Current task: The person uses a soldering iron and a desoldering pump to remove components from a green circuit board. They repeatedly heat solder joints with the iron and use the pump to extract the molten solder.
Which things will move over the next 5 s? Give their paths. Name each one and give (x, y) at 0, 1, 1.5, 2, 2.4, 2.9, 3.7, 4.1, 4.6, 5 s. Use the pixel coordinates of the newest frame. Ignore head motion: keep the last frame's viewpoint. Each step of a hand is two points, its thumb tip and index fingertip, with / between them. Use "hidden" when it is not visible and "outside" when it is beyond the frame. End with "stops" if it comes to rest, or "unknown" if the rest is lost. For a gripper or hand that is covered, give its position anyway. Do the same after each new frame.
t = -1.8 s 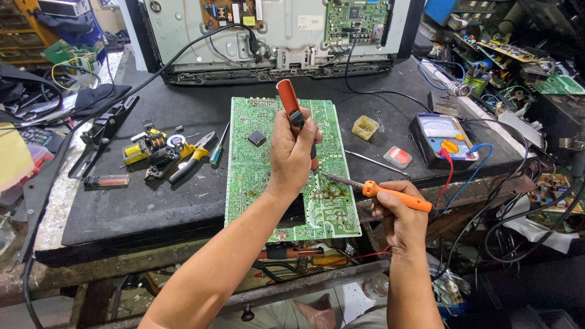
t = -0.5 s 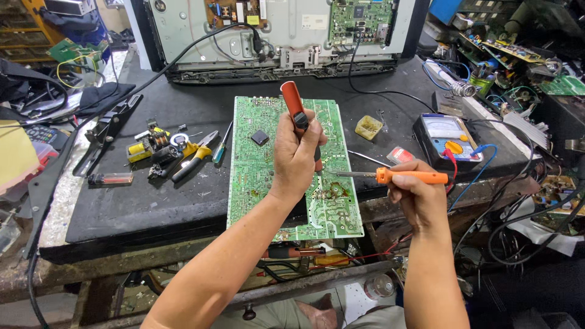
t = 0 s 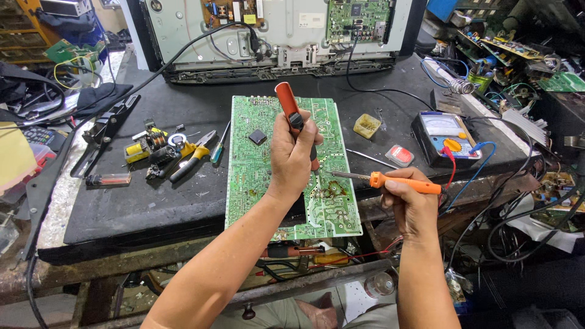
orange-handled soldering iron: (384, 181) (379, 182) (391, 186) (380, 187) (386, 190) (382, 193) (381, 193) (374, 194) (371, 197) (370, 200)
red and black desoldering pump: (297, 126) (304, 125) (303, 175) (288, 175) (280, 158) (270, 158) (259, 158) stops
left hand: (309, 123)/(308, 118) (319, 122)/(319, 118) (292, 146)/(322, 185) (286, 157)/(304, 165) (289, 155)/(293, 146) (283, 154)/(281, 143) (270, 154)/(267, 144) stops
right hand: (389, 183)/(389, 175) (385, 185)/(386, 176) (395, 189)/(398, 180) (385, 188)/(386, 180) (390, 191)/(391, 183) (388, 194)/(389, 187) (385, 195)/(388, 188) (378, 197)/(382, 189) (376, 201)/(379, 193) (372, 206)/(376, 194)

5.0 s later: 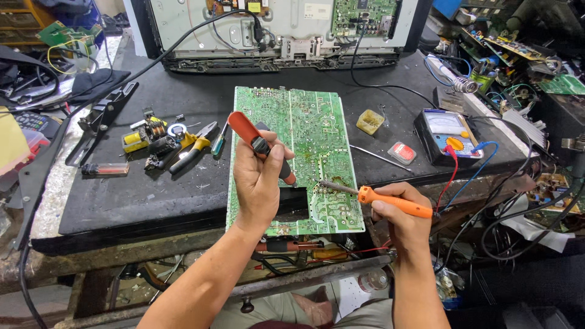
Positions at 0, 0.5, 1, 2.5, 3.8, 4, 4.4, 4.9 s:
orange-handled soldering iron: (373, 196) (374, 195) (374, 195) (369, 205) (365, 210) stops
red and black desoldering pump: (263, 150) (265, 152) (265, 151) (266, 149) (286, 140) (286, 139) (288, 137) (292, 137)
left hand: (276, 148)/(275, 138) (278, 150)/(276, 141) (278, 149)/(276, 140) (278, 148)/(277, 138) (297, 138)/(297, 129) (298, 138)/(299, 129) (300, 137)/(300, 127) (304, 137)/(305, 129)
right hand: (376, 202)/(380, 191) (375, 200)/(378, 189) (375, 200)/(378, 190) (369, 209)/(375, 200) (364, 214)/(372, 205) stops

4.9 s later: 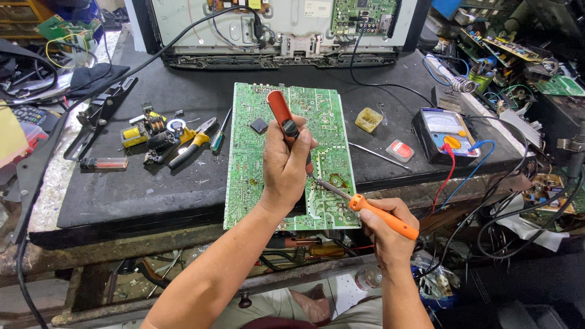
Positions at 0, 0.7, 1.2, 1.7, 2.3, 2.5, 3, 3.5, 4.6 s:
orange-handled soldering iron: (364, 207) (422, 205) (372, 205) (370, 201) (367, 211) (367, 212) (415, 187) (404, 109) (393, 177)
red and black desoldering pump: (292, 133) (315, 135) (259, 190) (268, 185) (195, 171) (200, 171) (215, 172) stops
left hand: (303, 133)/(304, 125) (326, 153)/(331, 136) (222, 165)/(270, 207) (263, 168)/(279, 171) (195, 148)/(205, 148) (207, 153)/(210, 153) (234, 170)/(229, 166) stops
right hand: (362, 211)/(371, 202) (418, 216)/(426, 210) (375, 208)/(379, 204) (372, 203)/(377, 199) (367, 218)/(375, 208) (367, 218)/(375, 210) (409, 185)/(412, 181) (393, 110)/(401, 109) (402, 175)/(402, 170)

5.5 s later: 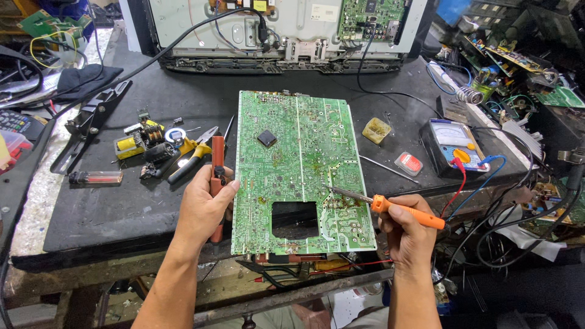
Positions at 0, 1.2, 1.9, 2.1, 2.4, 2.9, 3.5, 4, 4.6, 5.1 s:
orange-handled soldering iron: (386, 206) (380, 206) (377, 210) (376, 211) (410, 212) (382, 208) stops
red and black desoldering pump: (218, 184) (291, 128) (311, 128) (317, 131) (336, 134) (293, 219) (271, 186) (259, 187) (253, 186) (254, 187)
left hand: (235, 183)/(230, 177) (306, 130)/(306, 118) (327, 132)/(324, 122) (331, 136)/(329, 127) (347, 150)/(350, 143) (274, 190)/(310, 230) (283, 184)/(282, 172) (267, 181)/(267, 170) stops
right hand: (393, 209)/(394, 201) (383, 211)/(385, 202) (380, 215)/(385, 206) (378, 215)/(383, 206) (409, 216)/(414, 209) (386, 212)/(390, 204) (383, 209)/(386, 201) stops

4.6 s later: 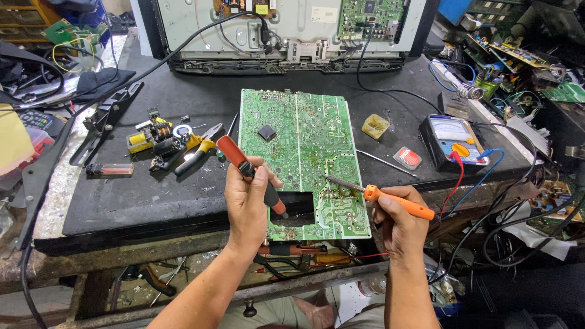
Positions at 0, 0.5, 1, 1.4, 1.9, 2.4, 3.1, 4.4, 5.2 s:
orange-handled soldering iron: (378, 196) (378, 195) (379, 192) (379, 192) (379, 190) (381, 172) (374, 147) (376, 194) (399, 200)
red and black desoldering pump: (252, 175) (253, 176) (252, 176) (252, 176) (254, 177) (254, 178) (255, 178) (301, 126) (295, 193)
left hand: (261, 169)/(262, 162) (261, 169)/(263, 163) (261, 170)/(263, 164) (262, 171)/(264, 165) (261, 171)/(265, 165) (262, 171)/(266, 165) (263, 171)/(265, 166) (313, 125)/(313, 122) (289, 193)/(315, 205)
right hand: (381, 199)/(384, 193) (380, 198)/(384, 191) (384, 195)/(386, 189) (383, 194)/(386, 188) (384, 197)/(386, 185) (387, 178)/(385, 165) (380, 149)/(372, 140) (376, 197)/(378, 190) (403, 206)/(407, 198)

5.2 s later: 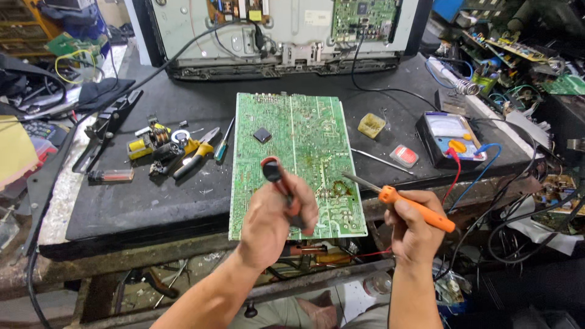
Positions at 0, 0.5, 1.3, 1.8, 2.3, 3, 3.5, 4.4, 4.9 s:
orange-handled soldering iron: (395, 198) (376, 192) (373, 192) (372, 187) (372, 183) (369, 186) (369, 187) (380, 186) (373, 186)
red and black desoldering pump: (286, 194) (265, 201) (204, 184) (219, 183) (203, 174) (279, 123) (297, 126) (288, 180) (264, 194)
left hand: (280, 193)/(306, 205) (260, 186)/(278, 188) (207, 162)/(213, 162) (227, 171)/(230, 173) (214, 162)/(216, 160) (290, 122)/(289, 113) (310, 126)/(308, 117) (272, 167)/(303, 174) (257, 176)/(276, 184)
right hand: (398, 204)/(403, 196) (379, 194)/(382, 188) (377, 194)/(380, 188) (376, 188)/(380, 183) (377, 184)/(378, 176) (374, 189)/(375, 180) (372, 190)/(375, 181) (388, 189)/(388, 182) (378, 184)/(379, 180)

